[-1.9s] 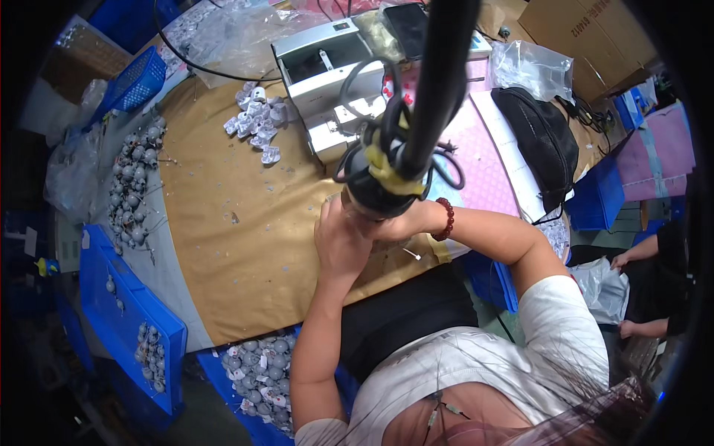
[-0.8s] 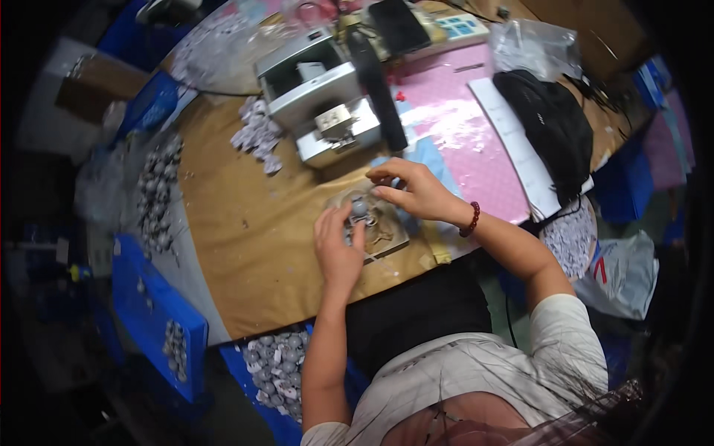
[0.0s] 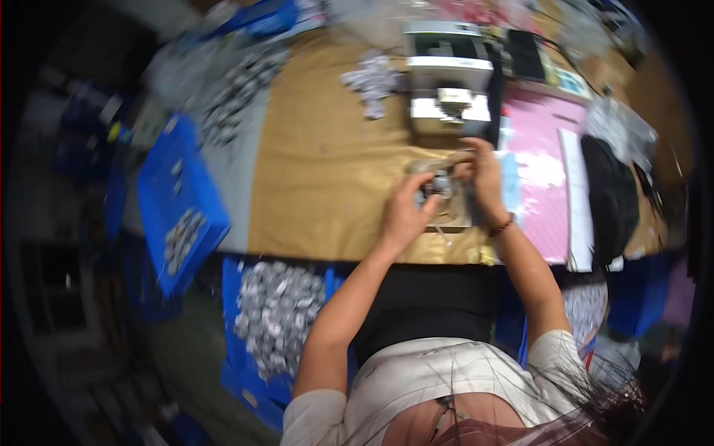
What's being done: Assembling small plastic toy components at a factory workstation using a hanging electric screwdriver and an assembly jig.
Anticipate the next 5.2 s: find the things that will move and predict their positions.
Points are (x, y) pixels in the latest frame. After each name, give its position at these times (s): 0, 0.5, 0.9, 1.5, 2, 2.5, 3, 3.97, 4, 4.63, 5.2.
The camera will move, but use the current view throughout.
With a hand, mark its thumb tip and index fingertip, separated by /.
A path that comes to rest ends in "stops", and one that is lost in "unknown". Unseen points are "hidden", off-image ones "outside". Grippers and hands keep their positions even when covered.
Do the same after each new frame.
grey ball toy with cord: (438, 184) (254, 329) (245, 305) hidden hidden hidden hidden hidden hidden hidden hidden
grey ball toy with cord: hidden hidden hidden hidden hidden hidden hidden (319, 183) (315, 183) (396, 217) (413, 195)
small white plastic housing: hidden hidden hidden (382, 122) (381, 179) (442, 189) (444, 195) (435, 178) (433, 178) (441, 181) (442, 187)
left hand: (434, 198)/(428, 177) (267, 335)/(247, 322) (249, 303)/(236, 293) (376, 125)/(383, 117) (377, 184)/(384, 168) (443, 202)/(445, 179) (290, 92)/(282, 79) (324, 199)/(318, 171) (323, 200)/(316, 170) (399, 227)/(404, 206) (422, 204)/(420, 181)
right hand: (478, 147)/(463, 141) (494, 135)/(475, 136) (501, 135)/(489, 135) (537, 132)/(535, 128) (510, 125)/(514, 121) (458, 196)/(458, 185) (451, 212)/(449, 197) (449, 189)/(446, 182) (445, 191)/(442, 184) (443, 216)/(433, 197) (454, 207)/(442, 190)

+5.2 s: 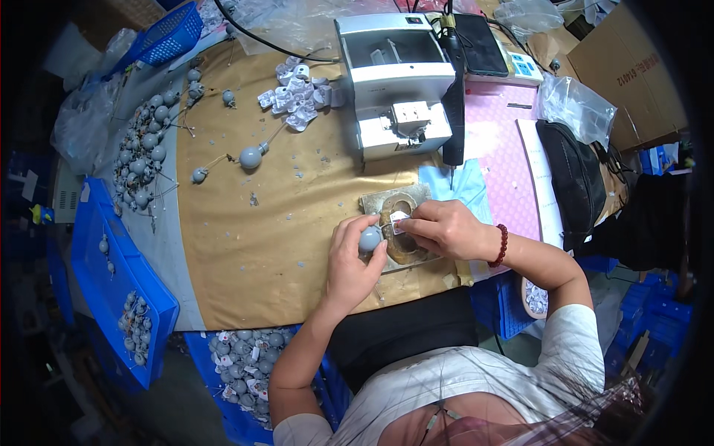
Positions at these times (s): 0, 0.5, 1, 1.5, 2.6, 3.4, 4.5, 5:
black electric screwdriver: (455, 106) (455, 106) (455, 106) (455, 106) (455, 106) (441, 48) (472, 193) (468, 185)
grey ball toy with cord: (369, 239) (369, 231) (443, 218) (430, 197) (404, 209) (403, 211) hidden hidden
left hand: (381, 246)/(373, 220) (387, 252)/(397, 226) (393, 249)/(398, 226) (392, 247)/(399, 225) (401, 231)/(399, 210) stops
right hand: (418, 239)/(401, 226) (427, 240)/(410, 226) (449, 229)/(441, 208) (427, 213)/(424, 187) (445, 155)/(466, 117) (392, 54)/(414, 34) (403, 225)/(408, 174) (404, 221)/(407, 177)

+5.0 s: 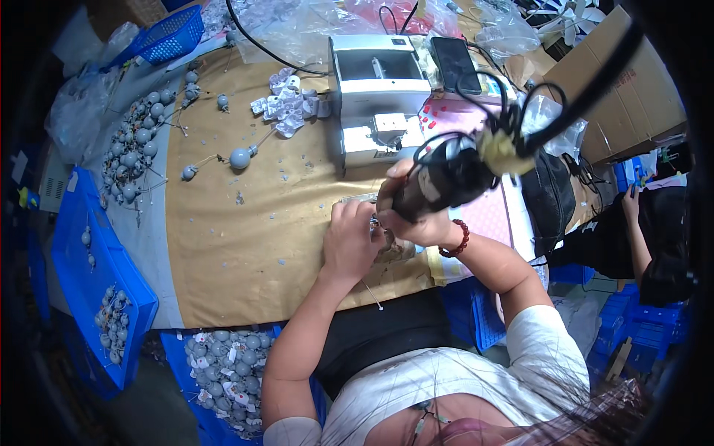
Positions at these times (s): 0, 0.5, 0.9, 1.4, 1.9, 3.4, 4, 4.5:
black electric screwdriver: (437, 184) (431, 124) stops
grey ball toy with cord: hidden (381, 217) (381, 217) (366, 232) hidden hidden hidden hidden
grey ball toy with cord: (240, 158) (240, 158) (240, 158) (240, 158) (240, 158) (240, 158) (235, 168) (349, 259)
left hand: (375, 233)/(371, 212) (377, 235)/(373, 214) (376, 234)/(371, 215) (361, 251)/(353, 229) (219, 400)/(213, 387) (382, 239)/(377, 213) (242, 178)/(229, 155) (351, 283)/(344, 266)
right hand: (380, 217)/(383, 176) (426, 168)/(437, 137) (381, 199)/(379, 198) (411, 182)/(401, 174) (435, 133)/(432, 122) (383, 234)/(387, 225) (394, 221)/(393, 205) (391, 255)/(363, 239)

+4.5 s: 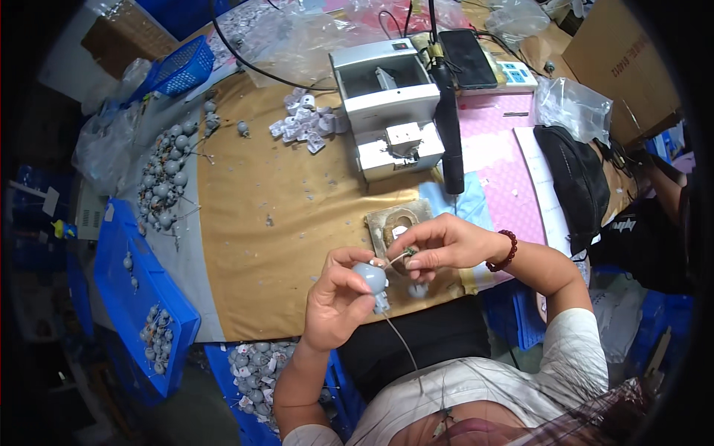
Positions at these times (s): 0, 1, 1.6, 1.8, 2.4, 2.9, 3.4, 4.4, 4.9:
black electric screwdriver: (448, 128) (448, 128) (448, 128) (448, 128) (448, 128) (448, 128) (450, 125) (440, 132) (450, 173)
grey ball toy with cord: (369, 279) (385, 266) (444, 220) (446, 222) (420, 223) (404, 224) (404, 225) hidden hidden
left hand: (371, 303)/(363, 287) (392, 273)/(393, 254) (395, 266)/(403, 238) (399, 261)/(402, 239) (396, 262)/(403, 242) (399, 253)/(398, 234) (403, 244)/(399, 225) (404, 244)/(399, 225) (402, 245)/(396, 231)
right hand: (412, 272)/(386, 257) (424, 254)/(415, 244) (458, 217)/(445, 194) (457, 233)/(444, 216) (424, 233)/(411, 210) (412, 236)/(399, 207) (441, 143)/(449, 122) (397, 196)/(401, 128) (396, 225)/(396, 160)

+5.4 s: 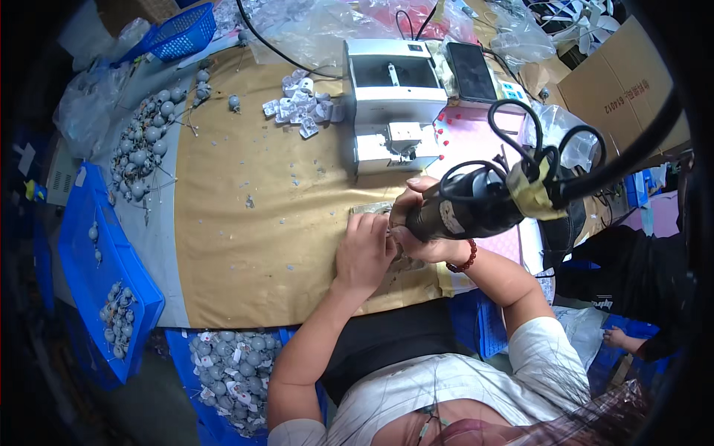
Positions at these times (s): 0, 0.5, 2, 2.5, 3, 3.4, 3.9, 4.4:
black electric screwdriver: (457, 207) (459, 160) (447, 136) stops
grey ball toy with cord: hidden (387, 224) (284, 318) hidden hidden hidden hidden hidden
grey ball toy with cord: (202, 90) (202, 90) (202, 90) (202, 90) (202, 90) (202, 90) (202, 90) (358, 243)
small white plastic housing: hidden hidden hidden hidden (340, 185) (385, 232) (388, 237) hidden
left hand: (388, 241)/(385, 223) (386, 240)/(381, 217) (281, 331)/(280, 319) (261, 244)/(253, 232) (340, 195)/(333, 180) (382, 239)/(384, 211) (237, 114)/(229, 100) (348, 262)/(351, 246)
right hand: (392, 234)/(402, 182) (399, 205)/(414, 155) (447, 194)/(443, 192) (449, 154)/(447, 146) (471, 164)/(473, 159) (398, 244)/(399, 235) (400, 252)/(393, 234) (343, 210)/(323, 215)

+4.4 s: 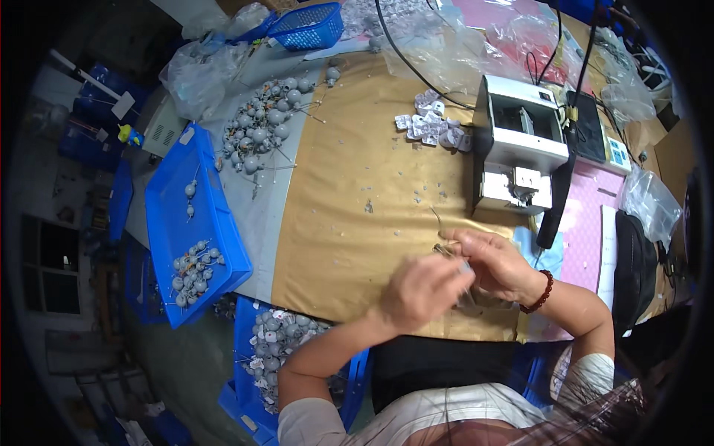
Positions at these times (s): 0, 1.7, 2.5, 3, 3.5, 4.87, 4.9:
grey ball toy with cord: (463, 271) (470, 296) (525, 267) (501, 266) (493, 258) hidden hidden
left hand: (455, 287)/(465, 274) (469, 296)/(479, 279) (472, 290)/(487, 272) (476, 289)/(488, 273) (485, 279)/(491, 264) stops
right hand: (463, 239)/(442, 238) (499, 293)/(496, 281) (525, 279)/(520, 260) (503, 276)/(499, 252) (494, 269)/(500, 237) (511, 228)/(529, 179) (508, 237)/(528, 184)

